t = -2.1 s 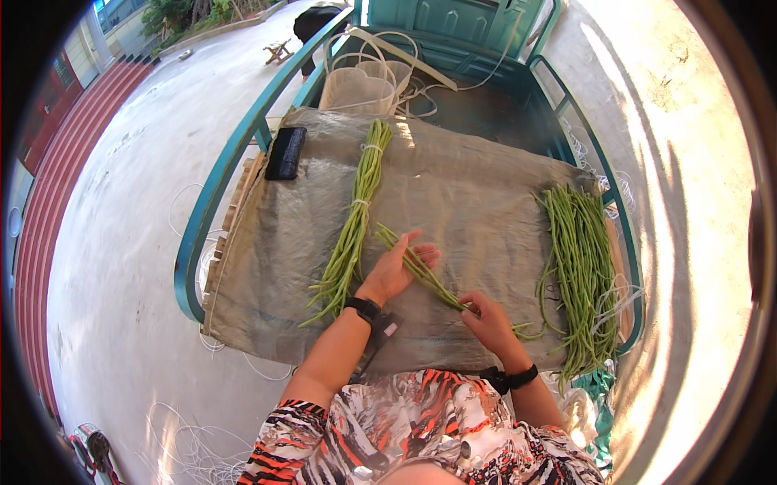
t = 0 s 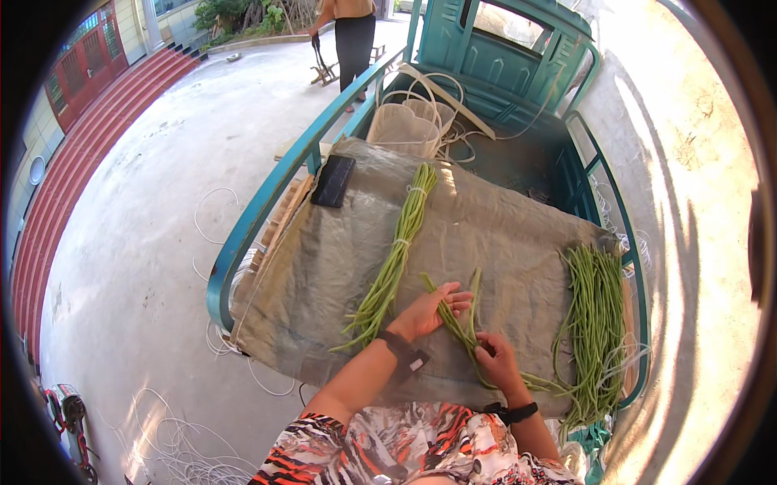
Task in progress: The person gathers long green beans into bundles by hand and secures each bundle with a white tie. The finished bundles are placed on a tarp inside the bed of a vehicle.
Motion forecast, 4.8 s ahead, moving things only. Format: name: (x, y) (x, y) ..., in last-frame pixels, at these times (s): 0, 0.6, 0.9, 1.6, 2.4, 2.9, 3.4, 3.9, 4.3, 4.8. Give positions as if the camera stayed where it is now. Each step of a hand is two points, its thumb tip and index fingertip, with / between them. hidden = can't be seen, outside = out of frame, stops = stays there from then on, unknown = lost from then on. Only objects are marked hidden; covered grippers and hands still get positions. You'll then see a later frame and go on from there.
long green bean: (474, 310) (459, 300) hidden hidden hidden hidden hidden hidden hidden hidden
right hand: (477, 348)/(478, 336) (470, 346)/(467, 337) (482, 356)/(481, 345) (476, 339)/(475, 330) (559, 324)/(568, 315) (571, 312)/(573, 317) (517, 316)/(513, 303) (492, 368)/(488, 354) (506, 371)/(502, 358) (505, 370)/(501, 359)

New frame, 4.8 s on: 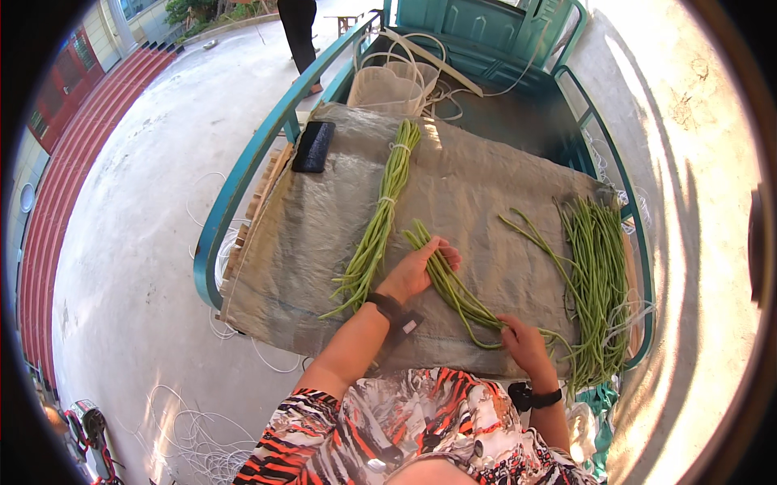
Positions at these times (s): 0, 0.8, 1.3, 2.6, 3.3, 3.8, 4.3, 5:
pair of long green beans: (545, 246) (545, 246) (509, 243) hidden hidden hidden hidden hidden
right hand: (505, 329)/(500, 318) (506, 250)/(511, 237) (510, 250)/(513, 246) (459, 293)/(463, 284) (560, 293)/(569, 284) (519, 276)/(522, 265) (485, 320)/(483, 307) (509, 337)/(508, 326)

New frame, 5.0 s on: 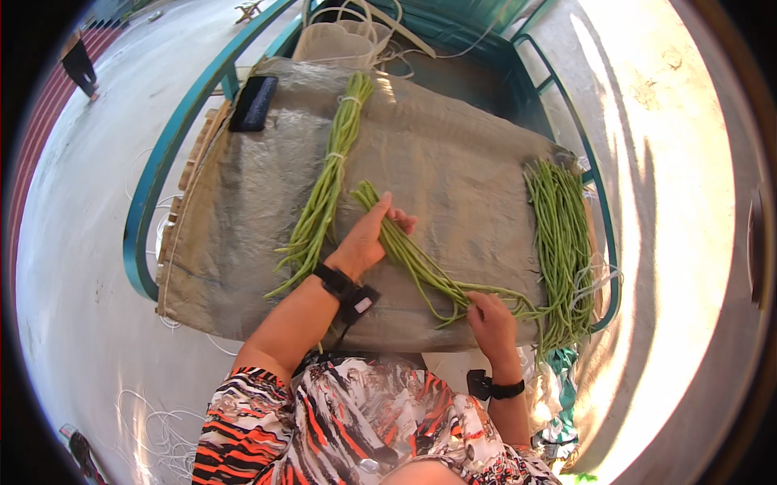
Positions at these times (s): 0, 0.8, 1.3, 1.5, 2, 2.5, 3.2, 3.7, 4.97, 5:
bunch of long green beans: (431, 274) (424, 279) (425, 279) (422, 279) (417, 263) (418, 262) (423, 269) (423, 268) (424, 275) (422, 275)
few long green beans: hidden hidden (529, 208) (484, 217) (411, 237) (408, 231) hidden hidden hidden hidden
long green bean: hidden hidden hidden (488, 193) (485, 214) stops
left hand: (386, 192)/(392, 208) (381, 196)/(386, 213) (388, 201)/(398, 214) (388, 200)/(404, 206) (391, 201)/(404, 198) (391, 198)/(405, 195) (388, 196)/(404, 194) (388, 196)/(403, 196) (394, 198)/(398, 211) (394, 198)/(398, 211)
right hand: (476, 304)/(473, 292) (536, 230)/(546, 222) (531, 215)/(531, 220) (483, 230)/(485, 230) (431, 266)/(434, 259) (432, 265)/(436, 258) (453, 284)/(452, 271) (452, 290)/(453, 275) (486, 234)/(494, 224) (485, 234)/(493, 223)

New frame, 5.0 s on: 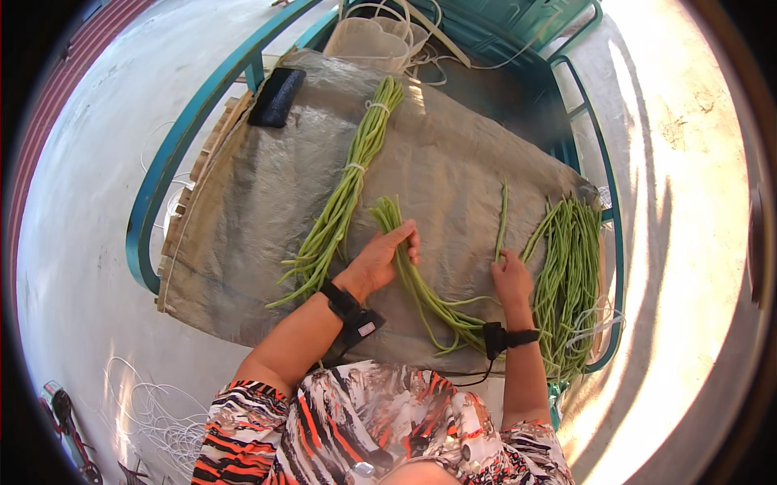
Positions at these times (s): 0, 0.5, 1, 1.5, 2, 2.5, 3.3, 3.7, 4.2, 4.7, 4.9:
bunch of long green beans: (427, 298) (425, 294) (428, 297) (428, 298) (436, 303) (435, 292) (428, 289) (424, 280) stops
long green bean: (499, 246) (439, 267) (425, 262) hidden hidden hidden hidden hidden hidden hidden hidden
few long green beans: hidden hidden hidden hidden (519, 271) (519, 271) (499, 244) (426, 252) hidden hidden hidden
left hand: (410, 216)/(412, 229) (407, 217)/(418, 223) (406, 214)/(416, 227) (408, 218)/(415, 227) (405, 214)/(407, 231) (390, 205)/(394, 221) (394, 207)/(401, 219) (394, 205)/(406, 218) (396, 206)/(406, 213) (401, 208)/(412, 224) (400, 208)/(401, 221)
right hand: (495, 260)/(505, 250) (448, 301)/(450, 277) (449, 323)/(447, 300) (450, 329)/(449, 307) (495, 342)/(496, 335) (539, 331)/(540, 329) (494, 230)/(497, 229) (441, 275)/(445, 271) (451, 288)/(452, 286) (445, 281)/(448, 278) (460, 293)/(465, 294)

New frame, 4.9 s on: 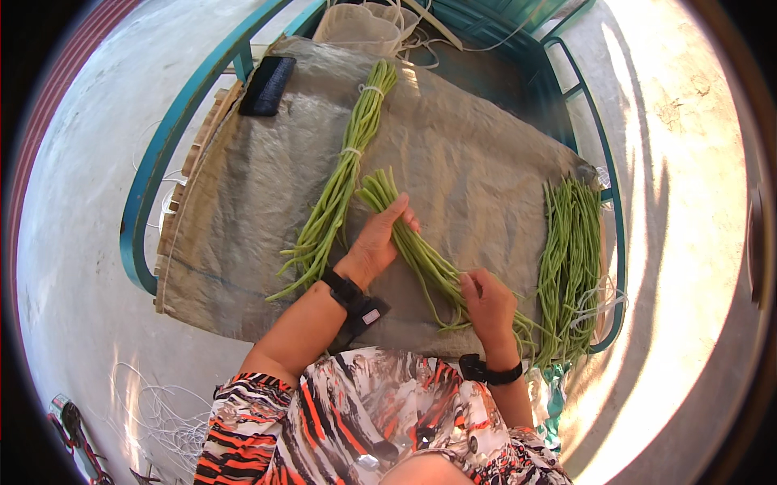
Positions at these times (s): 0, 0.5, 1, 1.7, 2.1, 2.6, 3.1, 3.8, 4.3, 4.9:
right hand: (465, 277)/(471, 278) (531, 318)/(536, 320) (551, 245)/(565, 242) (560, 236)/(563, 237) (551, 225)/(553, 225) (441, 272)/(439, 259) (459, 277)/(461, 267) (455, 277)/(458, 266) (524, 302)/(522, 306) (556, 243)/(564, 246)

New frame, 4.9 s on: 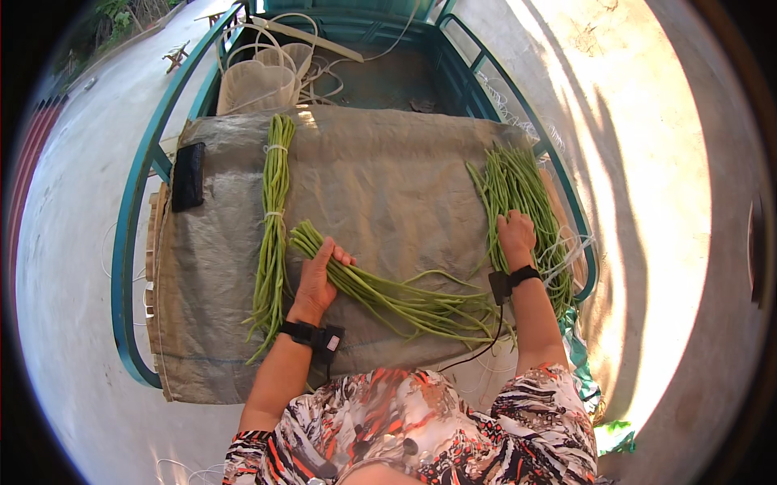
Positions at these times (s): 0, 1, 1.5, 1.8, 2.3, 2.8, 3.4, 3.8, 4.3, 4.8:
few long green beans: hidden (481, 196) (371, 258) hidden hidden hidden hidden hidden hidden hidden
left hand: (328, 236)/(331, 247) (331, 239)/(341, 244) (333, 239)/(350, 234) (335, 240)/(349, 238) (333, 240)/(347, 238) (332, 241)/(338, 231) (334, 242)/(336, 232) (336, 242)/(340, 234) (335, 243)/(344, 234) (331, 238)/(332, 239)
right hand: (501, 215)/(511, 215) (484, 199)/(485, 197) (390, 275)/(391, 266) (397, 290)/(400, 279) (401, 286)/(402, 278) (405, 284)/(405, 277) (419, 279)/(421, 272) (414, 278)/(416, 272) (403, 290)/(404, 281) (491, 293)/(495, 296)

